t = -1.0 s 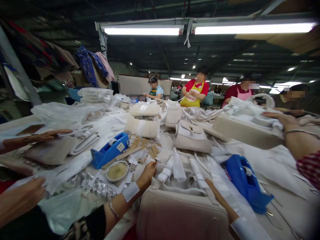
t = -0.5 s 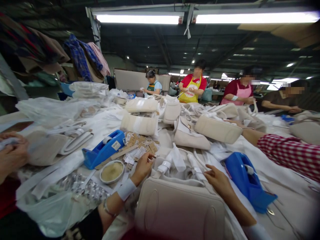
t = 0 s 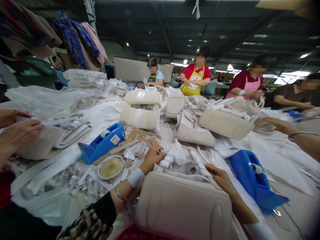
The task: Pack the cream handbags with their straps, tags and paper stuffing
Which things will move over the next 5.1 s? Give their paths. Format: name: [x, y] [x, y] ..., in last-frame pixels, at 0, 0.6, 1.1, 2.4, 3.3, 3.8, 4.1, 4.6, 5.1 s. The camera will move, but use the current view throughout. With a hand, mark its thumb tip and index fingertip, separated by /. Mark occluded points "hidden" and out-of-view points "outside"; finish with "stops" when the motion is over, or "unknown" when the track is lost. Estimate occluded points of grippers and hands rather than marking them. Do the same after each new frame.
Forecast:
cream handbag with wrapped straps: [183, 203] [174, 199] [165, 199] [159, 197] [179, 187] [181, 188] [179, 187] stops
left hand: [164, 155]/[165, 153] [163, 156]/[162, 156] [154, 189]/[157, 172] [142, 184]/[148, 174] [158, 171]/[153, 163] [157, 170]/[151, 159] [157, 171]/[153, 163] [158, 173]/[154, 165] [159, 172]/[156, 167]
right hand: [204, 169]/[202, 167] [169, 201]/[166, 184] [170, 202]/[165, 186] [166, 207]/[161, 191] [215, 199]/[218, 184] [209, 195]/[211, 181] [206, 191]/[210, 168] [204, 186]/[209, 170] [201, 180]/[206, 175]

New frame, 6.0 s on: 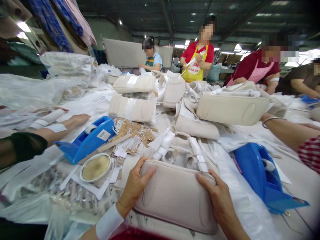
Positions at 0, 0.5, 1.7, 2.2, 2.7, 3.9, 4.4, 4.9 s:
cream handbag with wrapped straps: [176, 192] [177, 202] [177, 204] [180, 202] [181, 198] [183, 187] [179, 179] [175, 172]
left hand: [154, 170]/[151, 165] [150, 179]/[151, 169] [194, 163]/[190, 159] [194, 159]/[193, 158] [190, 157]/[193, 156] [187, 153]/[189, 148] unknown
right hand: [200, 176]/[203, 171] [198, 183]/[204, 178] [199, 182]/[200, 182] [198, 180]/[200, 180] [198, 159]/[197, 158] [174, 140]/[168, 137] [143, 134]/[138, 137] [115, 132]/[118, 132]

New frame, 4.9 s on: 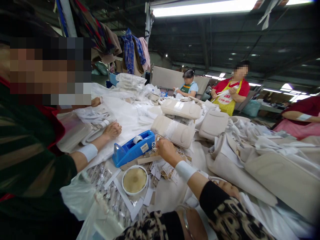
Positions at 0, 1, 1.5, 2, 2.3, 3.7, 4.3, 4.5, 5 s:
cream handbag with wrapped straps: [215, 223] outside outside outside outside outside outside outside outside
brown hang tag with string: [157, 151] [169, 134] outside [289, 206] [287, 206] hidden hidden hidden hidden
right hand: [157, 147]/[158, 147] [188, 120]/[190, 124] outside [306, 191]/[302, 197] [308, 194]/[302, 199] [305, 207]/[289, 204] unknown

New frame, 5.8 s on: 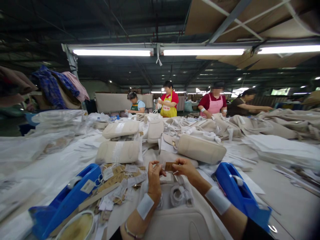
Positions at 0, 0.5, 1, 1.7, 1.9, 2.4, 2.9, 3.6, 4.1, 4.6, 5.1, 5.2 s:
cream handbag with wrapped straps: [178, 221] [178, 221] [178, 221] [184, 233] [179, 234] [176, 236] outside [176, 239] outside outside stops
brown hang tag with string: [170, 167] [167, 172] [171, 171] [188, 154] [189, 152] [187, 156] hidden hidden hidden hidden hidden hidden
white wrapping paper strip: hidden hidden hidden hidden hidden hidden outside outside outside outside [232, 226] [230, 225]
left hand: [161, 165]/[158, 163] [161, 165]/[156, 160] [171, 170]/[172, 171] [170, 176]/[179, 170] [169, 175]/[177, 171] [170, 175]/[176, 172] [170, 173]/[176, 170] [171, 174]/[176, 172] [171, 173]/[177, 172] [170, 174]/[176, 172] [172, 174]/[177, 170] [173, 174]/[178, 169]
right hand: [172, 166]/[175, 167] [172, 171]/[171, 172] [171, 174]/[172, 170] [184, 153]/[184, 159] [184, 151]/[184, 157] [183, 154]/[186, 157] [228, 195]/[223, 194] [208, 180]/[210, 178] [209, 177]/[211, 174] [216, 173]/[212, 166] [207, 163]/[209, 164] [208, 162]/[209, 163]

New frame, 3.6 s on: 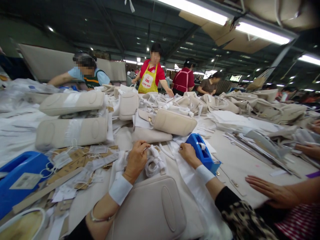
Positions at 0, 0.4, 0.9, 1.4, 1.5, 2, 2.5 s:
cream handbag with wrapped straps: [149, 205] [148, 208] [146, 210] [145, 211] [145, 211] [144, 215] [136, 220]
white wrapping paper strip: [201, 190] [201, 190] [201, 190] [195, 182] [194, 183] [174, 198] [173, 200]
left hand: [145, 150]/[151, 147] [145, 150]/[151, 147] [144, 150]/[151, 148] [146, 150]/[152, 146] [148, 149]/[153, 144] [155, 154]/[159, 146] [147, 153]/[158, 150]
right hand: [179, 150]/[181, 148] [180, 147]/[182, 144] [186, 143]/[183, 138] [180, 136]/[182, 137] [180, 135]/[182, 135] [149, 155]/[147, 152] [215, 223]/[206, 204]

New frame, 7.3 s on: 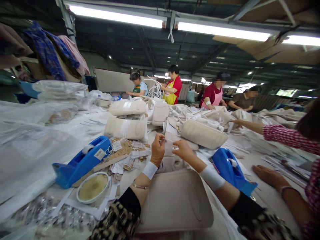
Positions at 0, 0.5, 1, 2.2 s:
white wrapping paper strip: [169, 148] [165, 160] [167, 177] [172, 188]
left hand: [164, 141]/[164, 139] [165, 140]/[167, 148] [174, 155]/[174, 158] [171, 198]/[179, 194]
right hand: [172, 149]/[171, 147] [164, 156]/[165, 157] [172, 185]/[169, 193] [175, 221]/[165, 214]

